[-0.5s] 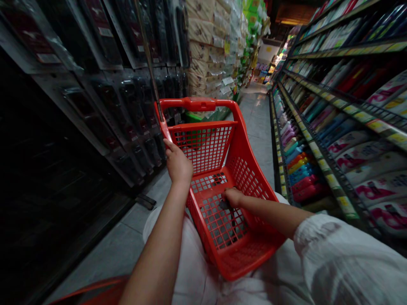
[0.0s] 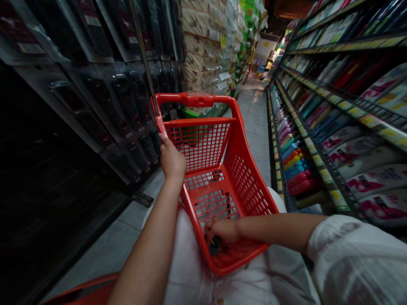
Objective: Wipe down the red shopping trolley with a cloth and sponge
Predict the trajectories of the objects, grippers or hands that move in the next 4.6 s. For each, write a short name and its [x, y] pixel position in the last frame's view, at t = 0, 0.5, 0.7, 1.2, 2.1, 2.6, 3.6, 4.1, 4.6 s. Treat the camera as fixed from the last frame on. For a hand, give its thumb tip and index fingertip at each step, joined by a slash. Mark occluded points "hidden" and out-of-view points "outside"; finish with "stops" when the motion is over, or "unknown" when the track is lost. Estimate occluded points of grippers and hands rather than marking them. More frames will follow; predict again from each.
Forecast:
dark grey and yellow sponge cloth: [215, 239] [229, 196] [228, 182] [216, 183] [220, 176] [221, 173] [217, 174] stops
left hand: [173, 154]/[160, 134] [174, 152]/[160, 133] [173, 151]/[159, 133] [171, 151]/[157, 134] [172, 151]/[158, 135] [172, 151]/[160, 134] [183, 145]/[166, 132] [186, 146]/[168, 132] [187, 148]/[174, 135]
right hand: [218, 250]/[207, 247] [232, 208]/[227, 207] [224, 191]/[222, 193] [214, 186]/[210, 179] unknown

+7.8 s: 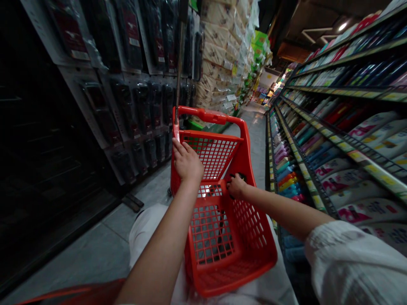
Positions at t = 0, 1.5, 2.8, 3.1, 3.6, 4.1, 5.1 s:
dark grey and yellow sponge cloth: [238, 180] [244, 227] [237, 200] [240, 205] [225, 189] [237, 231] [243, 150]
right hand: [234, 196]/[230, 195] [241, 249]/[240, 251] [238, 218]/[237, 218] [238, 220]/[235, 220] [218, 197]/[218, 197] [237, 247]/[234, 248] [231, 161]/[230, 162]

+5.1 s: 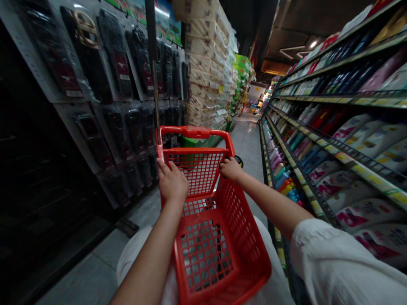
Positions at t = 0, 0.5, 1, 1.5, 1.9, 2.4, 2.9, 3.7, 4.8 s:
dark grey and yellow sponge cloth: [233, 163] [239, 224] [224, 184] [216, 197] [208, 208] [188, 226] [195, 220] [203, 228] [217, 298]
right hand: [223, 175]/[223, 176] [237, 240]/[233, 239] [216, 192]/[217, 192] unknown

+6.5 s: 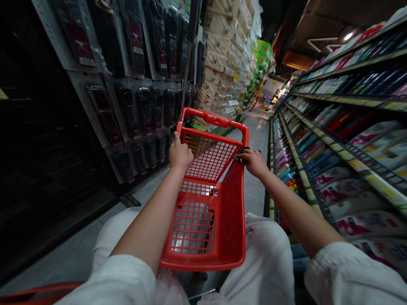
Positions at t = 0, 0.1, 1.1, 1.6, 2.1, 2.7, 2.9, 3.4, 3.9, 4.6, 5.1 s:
dark grey and yellow sponge cloth: [243, 156] [241, 167] [236, 160] hidden hidden [231, 203] [231, 205] [231, 176] [223, 255] [229, 214] [232, 209]
left hand: [190, 150]/[187, 146] [190, 151]/[187, 145] [190, 153]/[189, 147] [190, 154]/[191, 151] [190, 152]/[190, 149] [188, 152]/[188, 149] [189, 152]/[188, 149] [189, 152]/[189, 151] [189, 152]/[189, 150] [190, 153]/[189, 149] [209, 172]/[211, 167]
right hand: [247, 161]/[237, 157] [245, 171]/[234, 167] [228, 169]/[228, 170] unknown

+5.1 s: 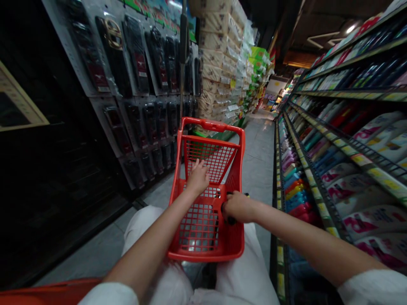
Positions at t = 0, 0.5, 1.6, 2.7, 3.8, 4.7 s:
red shopping trolley: [207, 191] [203, 190] hidden [201, 170] [195, 169] [196, 165]
dark grey and yellow sponge cloth: [229, 208] [236, 170] [227, 177] [220, 168] [259, 154] [250, 135]
left hand: [207, 174]/[209, 169] [244, 207]/[238, 198] unknown
right hand: [231, 213]/[228, 217] [239, 176]/[232, 170] [230, 183]/[221, 174] [219, 173]/[212, 169] [260, 160]/[250, 150] [249, 141]/[244, 137]

